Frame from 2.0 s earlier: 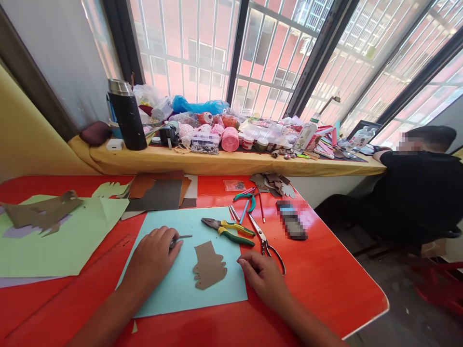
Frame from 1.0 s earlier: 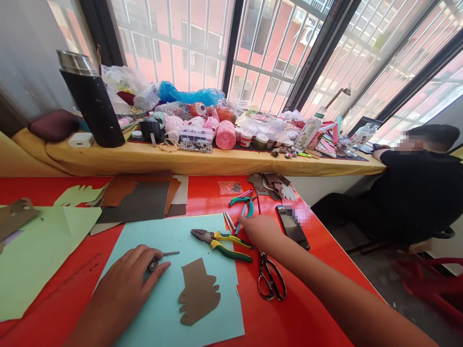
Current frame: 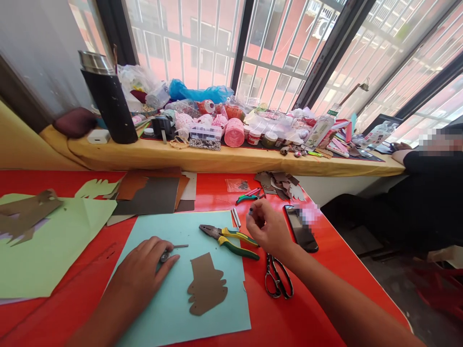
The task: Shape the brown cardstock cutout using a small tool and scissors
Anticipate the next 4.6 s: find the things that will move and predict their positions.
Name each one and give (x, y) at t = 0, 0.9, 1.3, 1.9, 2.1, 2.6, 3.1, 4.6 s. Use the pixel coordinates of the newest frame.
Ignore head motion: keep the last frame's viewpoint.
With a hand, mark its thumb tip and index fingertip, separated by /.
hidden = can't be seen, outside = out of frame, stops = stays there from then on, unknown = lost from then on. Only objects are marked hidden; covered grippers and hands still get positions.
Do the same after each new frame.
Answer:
blue pen: (252, 213) (249, 237) (221, 247) (226, 241) (228, 244) (239, 253) (235, 268) (231, 262)
left hand: (176, 252)/(172, 254) (205, 300)/(214, 282) (196, 293)/(197, 294) (69, 284)/(58, 295) (83, 275)/(82, 279) (199, 307)/(209, 292) (201, 310)/(208, 290) (201, 303)/(208, 289)
right hand: (248, 217)/(251, 215) (250, 237)/(250, 237) (221, 261)/(213, 266) (227, 253)/(218, 258) (227, 253)/(217, 245) (238, 239)/(237, 256) (226, 263)/(221, 269) (221, 259)/(214, 263)

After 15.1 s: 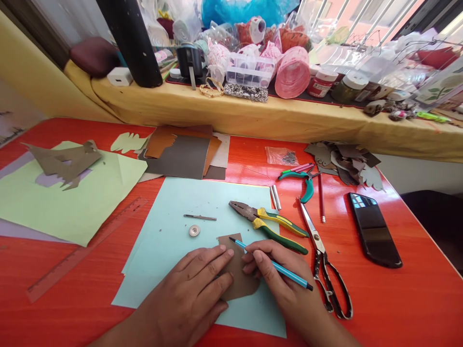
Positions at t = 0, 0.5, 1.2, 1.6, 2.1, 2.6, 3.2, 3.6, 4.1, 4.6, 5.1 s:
blue pen: (271, 262) (271, 263) (272, 263) (272, 262) (271, 263) (275, 263) (273, 262) (272, 262) (277, 264) (290, 264) (296, 268)
left hand: (226, 293)/(236, 275) (227, 292)/(234, 281) (225, 295)/(235, 279) (226, 296)/(234, 280) (226, 295)/(235, 280) (226, 295)/(235, 281) (224, 296)/(234, 280) (225, 296)/(234, 281) (225, 295)/(235, 280) (222, 297)/(234, 285) (222, 299)/(234, 288)
right hand: (255, 253)/(246, 256) (255, 253)/(245, 256) (257, 253)/(246, 255) (256, 252)/(246, 256) (257, 252)/(246, 255) (261, 252)/(249, 254) (259, 252)/(247, 252) (257, 251)/(246, 251) (263, 252)/(250, 253) (280, 248)/(264, 251) (288, 250)/(270, 253)

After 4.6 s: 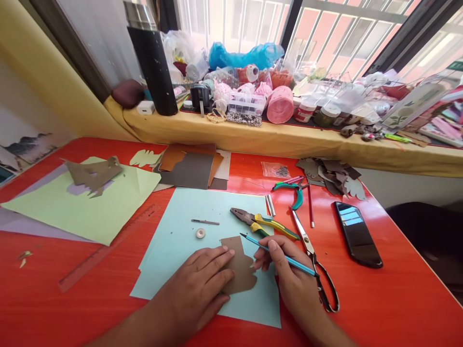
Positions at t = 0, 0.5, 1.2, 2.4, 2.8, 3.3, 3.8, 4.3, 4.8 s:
blue pen: (279, 254) (281, 252) (265, 255) (263, 255) (263, 255) (266, 255) (264, 256) (280, 250) (272, 255)
right hand: (271, 241)/(259, 246) (276, 241)/(264, 247) (254, 248)/(246, 253) (253, 248)/(246, 255) (253, 248)/(245, 253) (255, 249)/(248, 254) (253, 247)/(247, 254) (273, 242)/(263, 245) (264, 246)/(256, 252)

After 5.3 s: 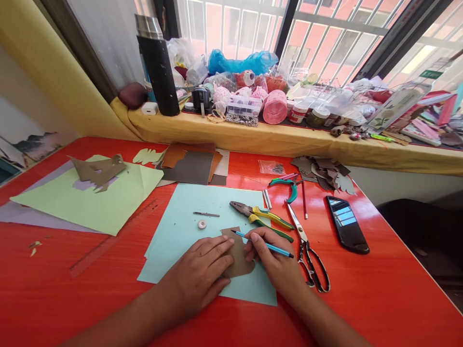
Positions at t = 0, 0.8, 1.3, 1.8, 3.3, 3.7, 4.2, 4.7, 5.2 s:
brown cardstock cutout: (237, 254) (237, 254) (237, 254) (237, 254) (226, 263) (223, 271) (224, 280) (225, 276) (212, 271)
blue pen: (263, 244) (271, 203) (264, 197) (261, 192) stops
small round white disc: (202, 225) (202, 225) (202, 225) (202, 225) (201, 225) (209, 235) (216, 226) (229, 240) (229, 240)
left hand: (226, 274)/(236, 262) (221, 272)/(233, 263) (219, 270)/(231, 263) (225, 269)/(231, 264) (203, 230)/(202, 223) (210, 235)/(210, 235) (215, 229)/(216, 226) (227, 248)/(230, 244) (225, 243)/(226, 248)
right hand: (253, 234)/(246, 242) (260, 195)/(254, 197) (269, 196)/(259, 191) (250, 209)/(243, 205) (241, 243)/(241, 241) (240, 251)/(240, 251) (240, 258)/(239, 257) (240, 256)/(239, 255) (237, 250)/(233, 247)

